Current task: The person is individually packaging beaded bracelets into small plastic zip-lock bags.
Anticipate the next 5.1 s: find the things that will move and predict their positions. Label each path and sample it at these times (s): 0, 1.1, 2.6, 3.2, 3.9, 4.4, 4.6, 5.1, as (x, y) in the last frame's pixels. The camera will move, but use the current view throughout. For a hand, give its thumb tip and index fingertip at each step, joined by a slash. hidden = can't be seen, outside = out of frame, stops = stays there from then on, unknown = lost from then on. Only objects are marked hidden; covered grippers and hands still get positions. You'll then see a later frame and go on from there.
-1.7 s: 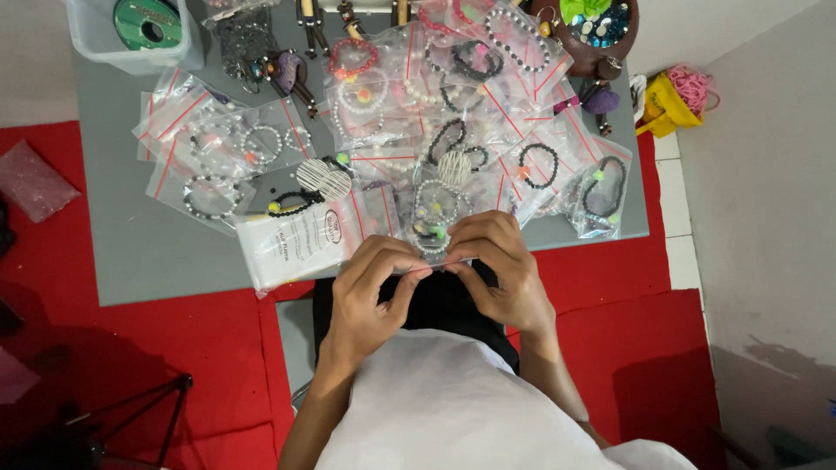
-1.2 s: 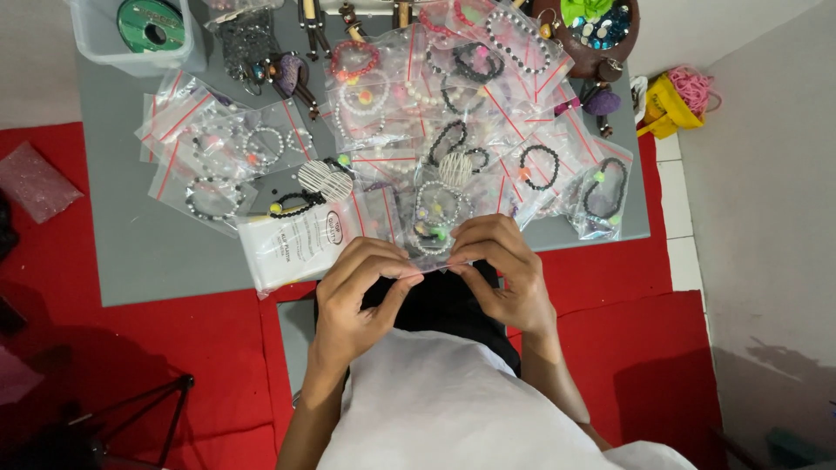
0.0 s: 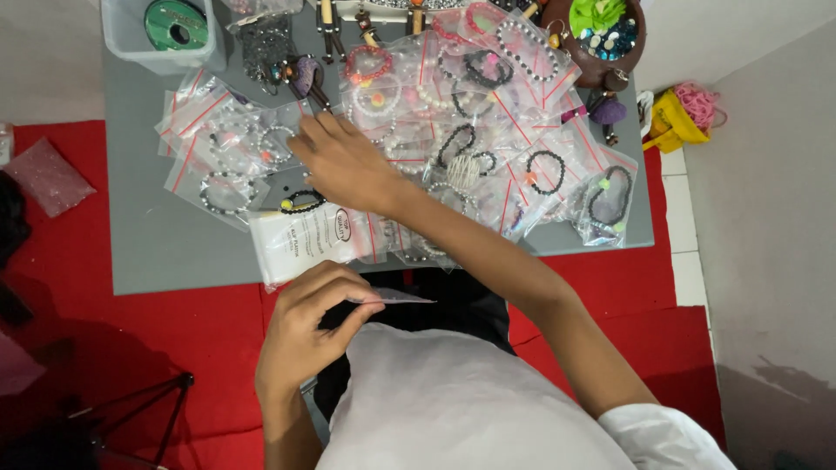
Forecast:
clear zip-lock bag with red stripe: (396, 296) (387, 289) (434, 252) (437, 229) (419, 221) (435, 221) (436, 217) (449, 210)
purple beaded bracelet with flower charm: hidden (381, 290) hidden (433, 229) (414, 227) (432, 229) (429, 226) (438, 221)
bracelet with two striped discs: hidden (334, 169) (315, 151) stops
left hand: (384, 301)/(380, 303) (375, 298)/(370, 304) (429, 247)/(427, 248) (416, 215)/(409, 210) (396, 198)/(382, 202) (409, 203)/(404, 198) (420, 190)/(415, 184) (418, 190)/(413, 178)
right hand: (313, 175)/(297, 146) (316, 157)/(323, 149) (443, 245)/(443, 245) (460, 213)/(464, 213) (461, 196)/(463, 179) (479, 190)/(477, 194) (463, 196)/(468, 176) (456, 184)/(464, 184)

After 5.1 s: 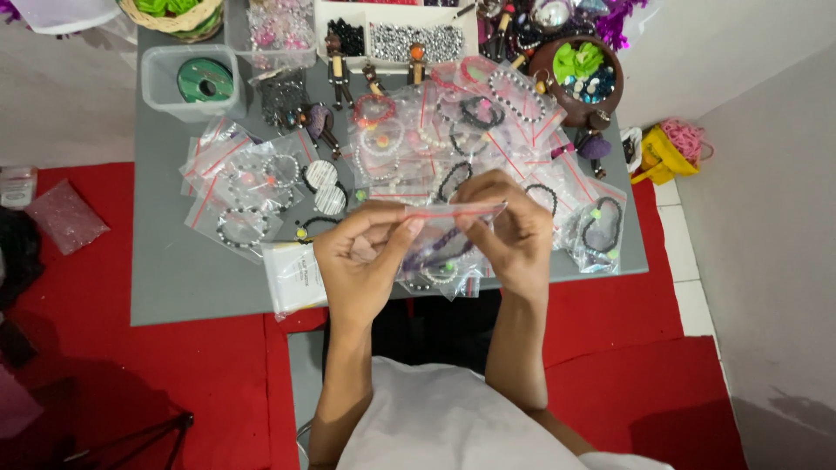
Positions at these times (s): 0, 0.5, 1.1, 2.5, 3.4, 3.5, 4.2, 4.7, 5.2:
clear zip-lock bag with red stripe: (447, 238) (445, 240) (447, 236) (443, 235) (446, 236) (447, 231) (442, 223) (422, 218) (444, 226)
purple beaded bracelet with flower charm: (438, 248) (439, 254) (446, 241) hidden hidden hidden hidden (417, 224) (428, 226)
left hand: (418, 220)/(414, 210) (425, 232)/(418, 222) (427, 233)/(422, 229) (447, 250)/(442, 227) (435, 244)/(433, 243) (437, 246)/(435, 243) (437, 241)/(433, 257) (410, 230)/(409, 259) (392, 216)/(388, 199)
right hand: (452, 214)/(460, 214) (445, 225)/(455, 226) (456, 229)/(458, 220) (437, 236)/(445, 229) (435, 259)/(443, 256) (435, 258)/(443, 255) (448, 242)/(448, 257) (453, 231)/(445, 237) (465, 233)/(457, 215)

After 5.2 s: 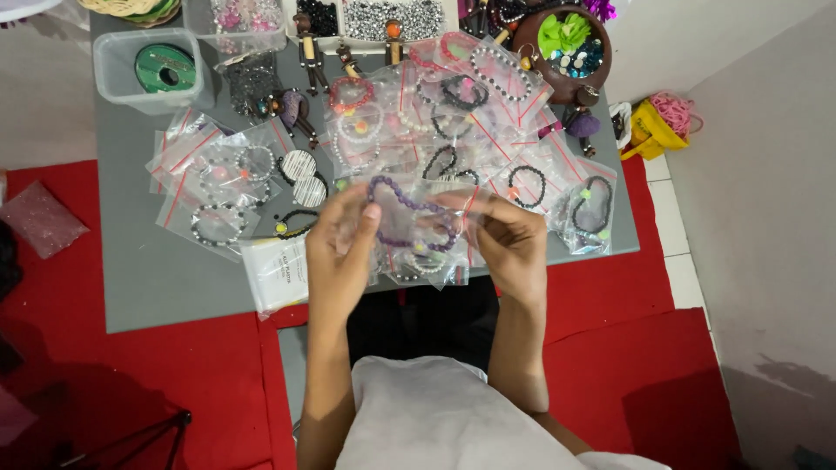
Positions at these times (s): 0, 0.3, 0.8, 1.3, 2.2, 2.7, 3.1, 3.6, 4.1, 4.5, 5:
clear zip-lock bag with red stripe: (422, 219) (431, 233) (427, 243) (421, 241) (370, 212) (370, 212) (370, 212) (370, 212) (370, 212) hidden hidden
purple beaded bracelet with flower charm: (410, 217) (416, 228) (408, 240) (406, 238) (456, 213) (426, 227) (430, 235) (421, 234) (416, 239) (417, 231) (417, 240)
left hand: (372, 207)/(368, 189) (380, 210)/(373, 201) (378, 215)/(368, 200) (376, 219)/(360, 219) (376, 214)/(372, 194) (411, 221)/(404, 197) (431, 234)/(426, 218) (418, 231)/(416, 210) (394, 219)/(428, 245) (406, 230)/(405, 222) (418, 245)/(407, 214)
right hand: (449, 223)/(440, 205) (456, 234)/(455, 219) (444, 255)/(429, 249) (450, 267)/(438, 240) (501, 200)/(496, 189) (448, 241)/(442, 223) (428, 241)/(431, 231) (429, 244)/(437, 201) (431, 247)/(437, 245) (462, 240)/(466, 227) (432, 232)/(431, 223)

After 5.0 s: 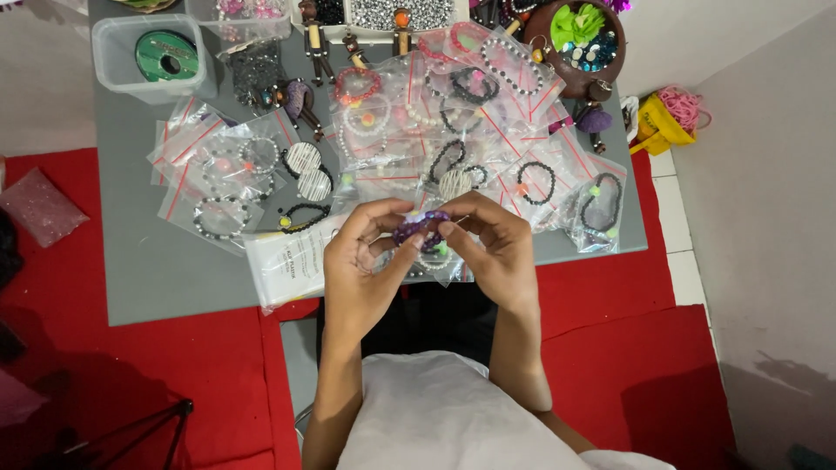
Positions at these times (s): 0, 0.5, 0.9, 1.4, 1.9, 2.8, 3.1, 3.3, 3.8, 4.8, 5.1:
purple beaded bracelet with flower charm: (422, 231) (419, 231) (416, 231) (411, 228) (410, 224) (396, 223) (402, 223) (395, 226) (397, 227) (411, 232) (412, 236)
left hand: (423, 236)/(413, 204) (406, 231)/(400, 202) (402, 226)/(396, 204) (405, 231)/(399, 199) (412, 235)/(408, 201) (379, 227)/(376, 208) (383, 227)/(383, 207) (376, 225)/(380, 207) (388, 229)/(385, 209) (401, 232)/(391, 205) (404, 229)/(397, 212)
right hand: (437, 224)/(436, 215) (439, 221)/(437, 199) (423, 234)/(431, 207) (423, 225)/(431, 204) (418, 222)/(427, 202) (410, 230)/(427, 210) (410, 223)/(426, 206) (407, 232)/(421, 208) (411, 228)/(417, 202) (420, 226)/(422, 208) (419, 233)/(420, 207)

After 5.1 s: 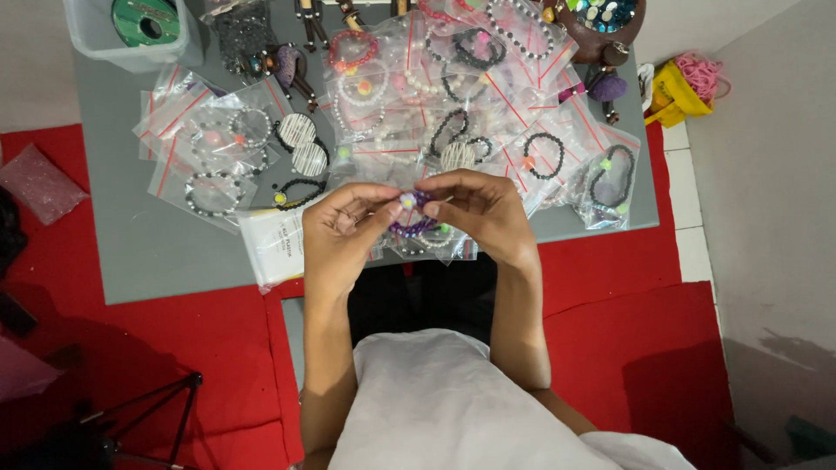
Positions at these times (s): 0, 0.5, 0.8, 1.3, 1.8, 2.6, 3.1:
clear zip-lock bag with red stripe: hidden hidden hidden hidden (386, 214) (397, 197) (397, 205)
purple beaded bracelet with flower charm: (413, 214) (418, 218) (417, 222) (421, 197) (459, 184) (454, 194) (441, 196)
left hand: (404, 206)/(396, 188) (409, 211)/(400, 192) (406, 208)/(399, 189) (404, 202)/(397, 184) (398, 239)/(403, 171) (428, 217)/(412, 153) (427, 217)/(414, 159)
right hand: (420, 210)/(420, 183) (419, 207)/(421, 188) (424, 211)/(427, 191) (439, 189)/(443, 171) (483, 178)/(487, 163) (477, 185)/(482, 168) (460, 193)/(467, 173)

